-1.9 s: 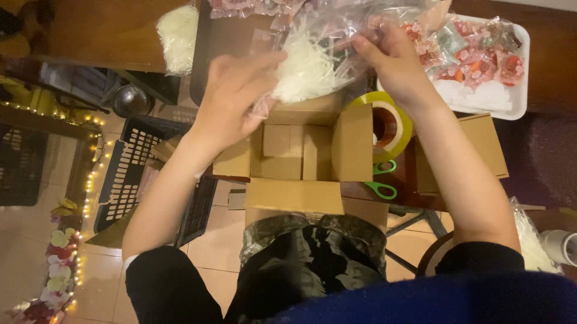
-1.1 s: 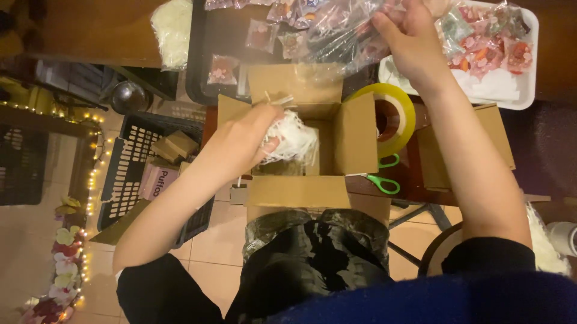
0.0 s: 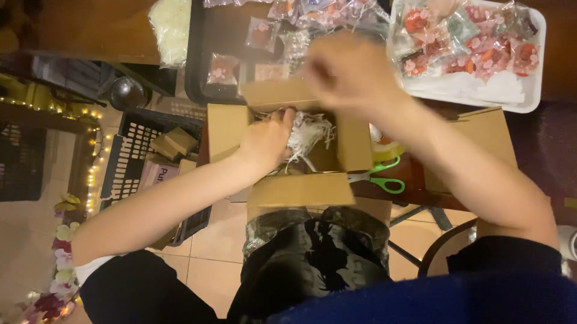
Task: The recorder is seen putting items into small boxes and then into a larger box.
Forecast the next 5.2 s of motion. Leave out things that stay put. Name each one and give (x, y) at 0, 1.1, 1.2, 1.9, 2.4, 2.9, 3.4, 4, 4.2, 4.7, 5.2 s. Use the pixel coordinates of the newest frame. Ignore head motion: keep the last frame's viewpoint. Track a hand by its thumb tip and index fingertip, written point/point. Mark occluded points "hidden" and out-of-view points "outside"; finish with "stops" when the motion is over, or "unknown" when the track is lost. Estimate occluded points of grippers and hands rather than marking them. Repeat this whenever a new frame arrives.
white shredded paper filler: (305, 135) (288, 138) (293, 141) (298, 151) (312, 150) (318, 145) (307, 156) stops
clear plastic bag: (347, 31) (347, 31) (347, 31) (347, 31) (345, 48) (402, 90) (468, 140) (469, 142) (464, 149) (409, 184) (409, 184)
small closed cardboard box: (439, 171) (439, 171) (439, 171) (439, 171) (439, 171) (439, 171) (439, 171) (564, 180) outside (484, 157) (436, 169)
left hand: (284, 152)/(283, 119) (269, 136)/(269, 130) (273, 142)/(276, 131) (270, 148)/(277, 138) (289, 165)/(292, 150) (315, 183)/(323, 151) (415, 190)/(428, 167) (417, 189)/(415, 173) (422, 203)/(424, 184) (387, 260)/(403, 244) (272, 200)/(307, 180)
right hand: (308, 71)/(315, 68) (306, 150)/(304, 140) (313, 154)/(312, 146) (323, 143)/(309, 130) (350, 65)/(348, 34) unknown

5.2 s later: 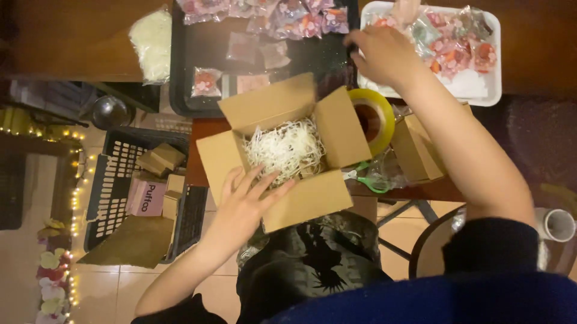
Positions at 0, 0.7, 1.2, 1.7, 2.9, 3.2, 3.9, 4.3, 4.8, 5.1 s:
open cardboard box: (283, 151) (285, 149) (283, 141) (280, 151) (280, 151) (280, 151) (276, 148) (273, 149) (267, 150) (263, 151)
pink wrapped trinket packet: (334, 20) (344, 28) (289, 99) (281, 121) (278, 132) (279, 130) (256, 139) (254, 149) (254, 145) (248, 139)
left hand: (258, 201)/(290, 178) (281, 214)/(270, 129) (292, 173)/(260, 97) (272, 131)/(268, 115) (289, 154)/(271, 117) (277, 149)/(274, 127) (284, 206)/(238, 118) (286, 204)/(237, 120) stops
right hand: (357, 56)/(352, 41) (349, 41)/(350, 16) (308, 95)/(285, 87) (296, 132)/(281, 113) (304, 134)/(310, 123) (305, 133)/(303, 121) (290, 149)/(278, 136) (284, 161)/(269, 153) (281, 161)/(269, 157) (269, 93)/(259, 98)

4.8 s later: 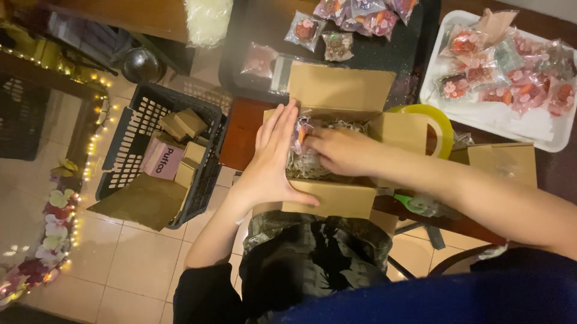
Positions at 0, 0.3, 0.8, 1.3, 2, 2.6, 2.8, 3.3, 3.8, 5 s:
open cardboard box: (334, 147) (337, 148) (354, 147) stops
pink wrapped trinket packet: (303, 135) (318, 132) stops
pink wrapped trinket packet: (381, 23) (381, 23) (387, 25) (399, 30) (350, 106) (342, 120) (352, 120) (347, 120) (335, 129) (321, 162)
pink wrapped trinket packet: (404, 9) (404, 9) (404, 9) (404, 9) (404, 9) (404, 9) (404, 9) (404, 9) (404, 9) outside
left hand: (318, 203)/(293, 108) (322, 201)/(295, 107) (320, 181)/(308, 132) (309, 167)/(297, 124) (342, 133)/(339, 96) (323, 123)/(328, 106) (325, 123)/(331, 115) (323, 126)/(325, 110) (318, 146)/(308, 103) (288, 34)/(289, 20)
right hand: (318, 157)/(307, 150) (335, 85)/(323, 89) (384, 47)/(400, 13) (390, 47)/(410, 4) (356, 114)/(365, 94) (350, 129)/(353, 114) (350, 132)/(360, 112) (351, 131)/(342, 107) (345, 137)/(340, 118) (402, 24)/outside

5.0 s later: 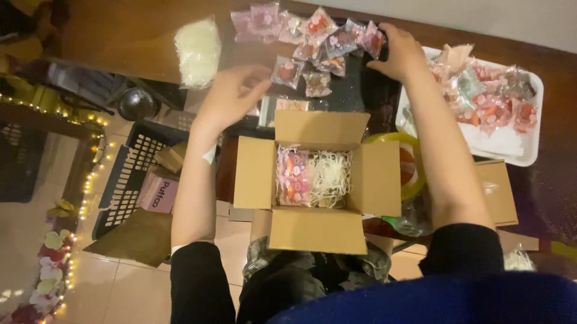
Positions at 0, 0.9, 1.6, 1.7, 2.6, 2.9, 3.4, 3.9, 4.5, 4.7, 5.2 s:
pink wrapped trinket packet: (372, 40) (364, 130) (319, 170) (314, 167) (323, 179) stops
green-backed trinket packet: (339, 42) (339, 42) (339, 42) (339, 42) (339, 42) (341, 55) (346, 91) (327, 148) (326, 181) (319, 202) (324, 203)
left hand: (267, 84)/(268, 71) (348, 132)/(352, 101) (291, 156)/(297, 140) (289, 158)/(294, 140) (306, 195)/(307, 187) (309, 194)/(312, 183) (312, 123)/(308, 92) (322, 141)/(323, 115) (301, 175)/(309, 148) (297, 176)/(300, 154) (297, 180)/(301, 164)
right hand: (372, 65)/(384, 26) (367, 135)/(359, 113) (325, 170)/(323, 160) (322, 174)/(320, 160) (369, 63)/(358, 48) (354, 62)/(347, 51) (371, 76)/(361, 64) (343, 137)/(336, 118) (345, 176)/(341, 170) (342, 200)/(331, 197) (335, 209)/(320, 205)

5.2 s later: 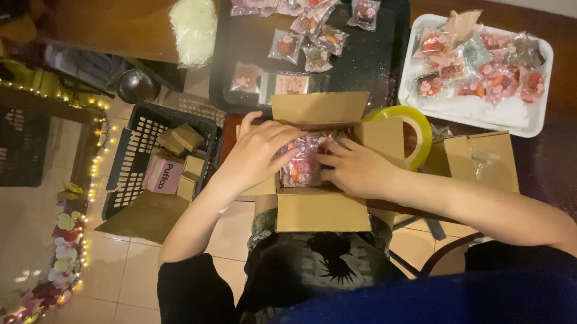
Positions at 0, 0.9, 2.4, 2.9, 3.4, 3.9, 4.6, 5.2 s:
open cardboard box: (321, 162) (321, 162) (321, 162) (321, 162) (321, 162) (325, 145) (326, 148) (328, 156)
green-backed trinket packet: (323, 171) (338, 171) stops
pink wrapped trinket packet: (331, 40) (331, 40) (339, 115) (343, 112) (336, 143) (340, 144) (339, 143) (343, 139)
left hand: (295, 151)/(299, 135) (285, 75)/(283, 50) (320, 133)/(328, 117) (322, 128)/(320, 121) (315, 146)/(319, 137) (323, 143)/(333, 136) (323, 138)/(335, 127) (288, 57)/(281, 29)
right hand: (336, 181)/(321, 177) (341, 51)/(335, 33) (357, 127)/(363, 121) (361, 118)/(367, 117) (359, 139)/(350, 130) (353, 113)/(342, 105) (349, 125)/(341, 117) (350, 147)/(346, 136)

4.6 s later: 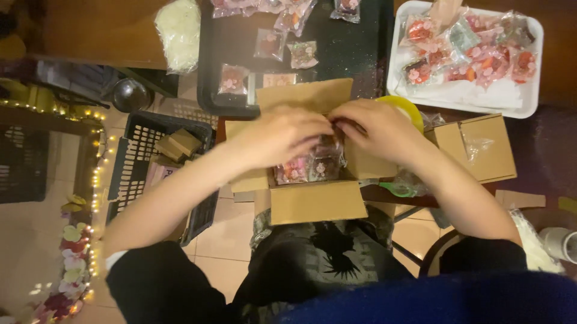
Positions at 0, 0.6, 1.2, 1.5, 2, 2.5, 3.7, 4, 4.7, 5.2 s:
open cardboard box: (311, 151) (314, 159) (314, 159) (314, 159) (314, 159) (314, 159) (314, 159) (311, 153) (315, 153) (319, 162)
brown wrapped trinket packet: (303, 55) (303, 55) (303, 55) (304, 51) (254, 74) (310, 147) (313, 141) (299, 145) (291, 147) (290, 148)
left hand: (314, 139)/(325, 128) (277, 60)/(268, 32) (274, 66)/(256, 21) (306, 70)/(303, 33) (284, 98)/(274, 54) (301, 129)/(308, 125) (298, 160)/(293, 126) (300, 206)/(292, 121) (300, 204)/(288, 121) (247, 15)/outside
right hand: (338, 126)/(330, 118) (341, 147)/(337, 136) (341, 151)/(337, 140) (342, 156)/(338, 145) (333, 154)/(325, 128) (339, 131)/(342, 126) (330, 151)/(328, 123) (312, 148)/(304, 126) (311, 142)/(304, 135) (335, 96)/(332, 91)

